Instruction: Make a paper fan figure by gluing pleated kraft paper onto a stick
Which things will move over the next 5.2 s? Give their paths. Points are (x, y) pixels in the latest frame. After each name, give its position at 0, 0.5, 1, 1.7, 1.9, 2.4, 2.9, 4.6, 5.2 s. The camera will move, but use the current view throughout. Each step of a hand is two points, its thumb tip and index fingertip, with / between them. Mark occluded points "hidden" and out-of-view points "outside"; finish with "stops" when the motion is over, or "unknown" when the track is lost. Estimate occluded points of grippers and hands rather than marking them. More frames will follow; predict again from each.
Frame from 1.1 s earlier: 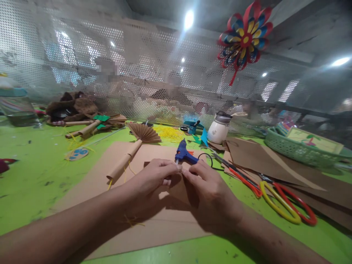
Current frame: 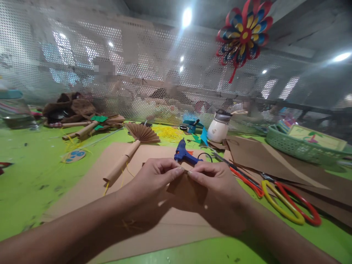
small brown kraft paper sheet: (186, 185) (188, 185) (187, 186) (185, 190) (185, 187) (184, 191) (187, 188) (187, 190) (183, 192)
left hand: (186, 170)/(180, 185) (186, 173)/(186, 182) (186, 175)/(182, 188) (181, 171)/(176, 182) (180, 168)/(175, 177) (182, 177)/(179, 191) (185, 177)/(181, 190) unknown
right hand: (190, 176)/(191, 182) (190, 175)/(192, 180) (190, 176)/(188, 179) (189, 177)/(192, 181) (190, 173)/(195, 179) (188, 177)/(190, 181) (190, 173)/(195, 177) (195, 180)/(194, 187) (191, 185)/(185, 183)

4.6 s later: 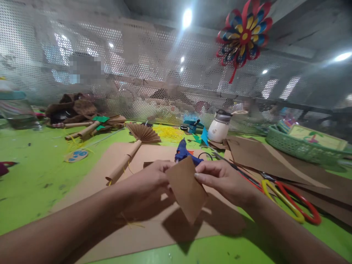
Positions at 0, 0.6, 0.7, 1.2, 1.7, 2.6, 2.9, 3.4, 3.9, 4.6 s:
small brown kraft paper sheet: (188, 188) (184, 191) (184, 189) (183, 188) (182, 189) (186, 184) (188, 185) (190, 184) (191, 186) (191, 178)
right hand: (195, 178)/(195, 185) (192, 184)/(186, 182) (193, 182)/(186, 179) (192, 178)/(185, 176) (191, 178)/(183, 177) (191, 180)/(190, 178) (191, 176)/(191, 179) (191, 177)/(191, 179) (192, 175)/(195, 178) (199, 162)/(194, 165)

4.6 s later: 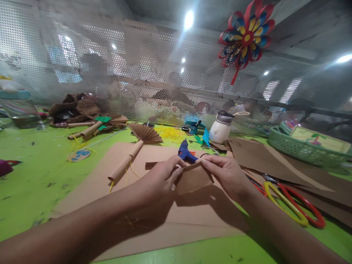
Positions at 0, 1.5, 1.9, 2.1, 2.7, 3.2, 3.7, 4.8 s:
small brown kraft paper sheet: (193, 178) (196, 197) (189, 186) (189, 185) (191, 186) (190, 190) (188, 189) (192, 183)
left hand: (184, 170)/(187, 176) (190, 171)/(188, 180) (188, 179)/(184, 180) (189, 177)/(184, 178) (191, 180)/(191, 177) (195, 178)/(188, 193) (189, 179)/(188, 190) (186, 183)/(186, 190)
right hand: (201, 163)/(197, 166) (194, 184)/(196, 197) (191, 178)/(190, 178) (193, 176)/(191, 174) (196, 177)/(193, 176) (194, 179)/(188, 178) (190, 182)/(188, 177) (194, 176)/(193, 179)

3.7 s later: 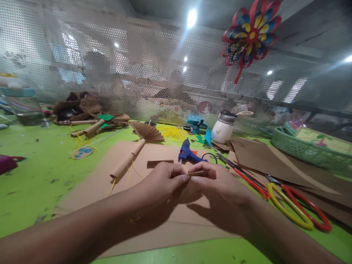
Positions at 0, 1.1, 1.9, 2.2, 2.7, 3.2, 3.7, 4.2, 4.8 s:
small brown kraft paper sheet: (190, 188) (194, 182) (195, 185) (196, 185) (194, 182) (190, 182) (195, 181) (198, 187) (193, 195)
left hand: (191, 178)/(189, 190) (188, 182)/(188, 190) (190, 182)/(188, 193) (189, 189)/(186, 196) (183, 178)/(188, 183) (180, 176)/(181, 181) (189, 170)/(190, 171) (196, 186)/(200, 189) (193, 184)/(194, 184)
right hand: (192, 181)/(190, 176) (197, 176)/(195, 178) (195, 177)/(194, 185) (198, 177)/(199, 187) (203, 175)/(194, 177) (198, 175)/(194, 174) (205, 166)/(194, 167) (202, 189)/(197, 184) (195, 182)/(194, 191)

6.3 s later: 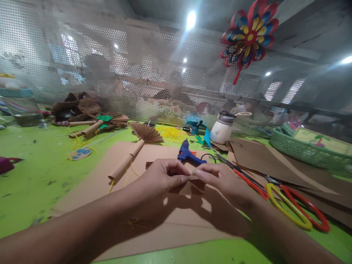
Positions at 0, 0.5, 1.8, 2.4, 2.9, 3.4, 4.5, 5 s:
small brown kraft paper sheet: (190, 186) (190, 184) (196, 183) (195, 188) (194, 189) (197, 189) (198, 193) (197, 194)
left hand: (194, 179)/(193, 181) (192, 179)/(196, 182) (188, 190)/(193, 190) unknown
right hand: (194, 174)/(194, 184) (194, 176)/(198, 184) (199, 174)/(200, 180) (196, 178)/(198, 183) (198, 173)/(200, 179) (203, 171)/(203, 177) (203, 189)/(192, 179) (197, 187)/(202, 197)

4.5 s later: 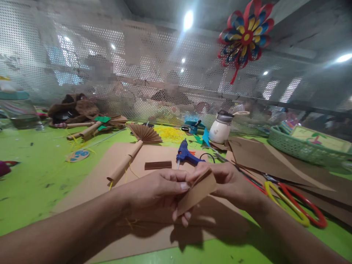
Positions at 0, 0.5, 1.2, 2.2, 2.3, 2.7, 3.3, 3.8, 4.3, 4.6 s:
small brown kraft paper sheet: (196, 193) (196, 194) (188, 183) (188, 182) (188, 183) (183, 181) (185, 185) (192, 181) (195, 180) (194, 182)
left hand: (193, 186)/(202, 191) (188, 166)/(185, 177) (190, 179)/(188, 178) (185, 180)/(189, 178) (185, 179)/(189, 177) (184, 171)/(190, 177) (195, 175)/(190, 188) (188, 182)/(194, 187) (187, 181)/(187, 184) (184, 182)/(186, 186)
right hand: (202, 188)/(191, 179) (196, 187)/(201, 197) (197, 178)/(191, 180) (196, 179)/(186, 182) (195, 179)/(186, 181) (189, 187)/(188, 196) (192, 181)/(182, 181) (193, 177)/(193, 185) (201, 176)/(197, 179) (200, 175)/(197, 182)

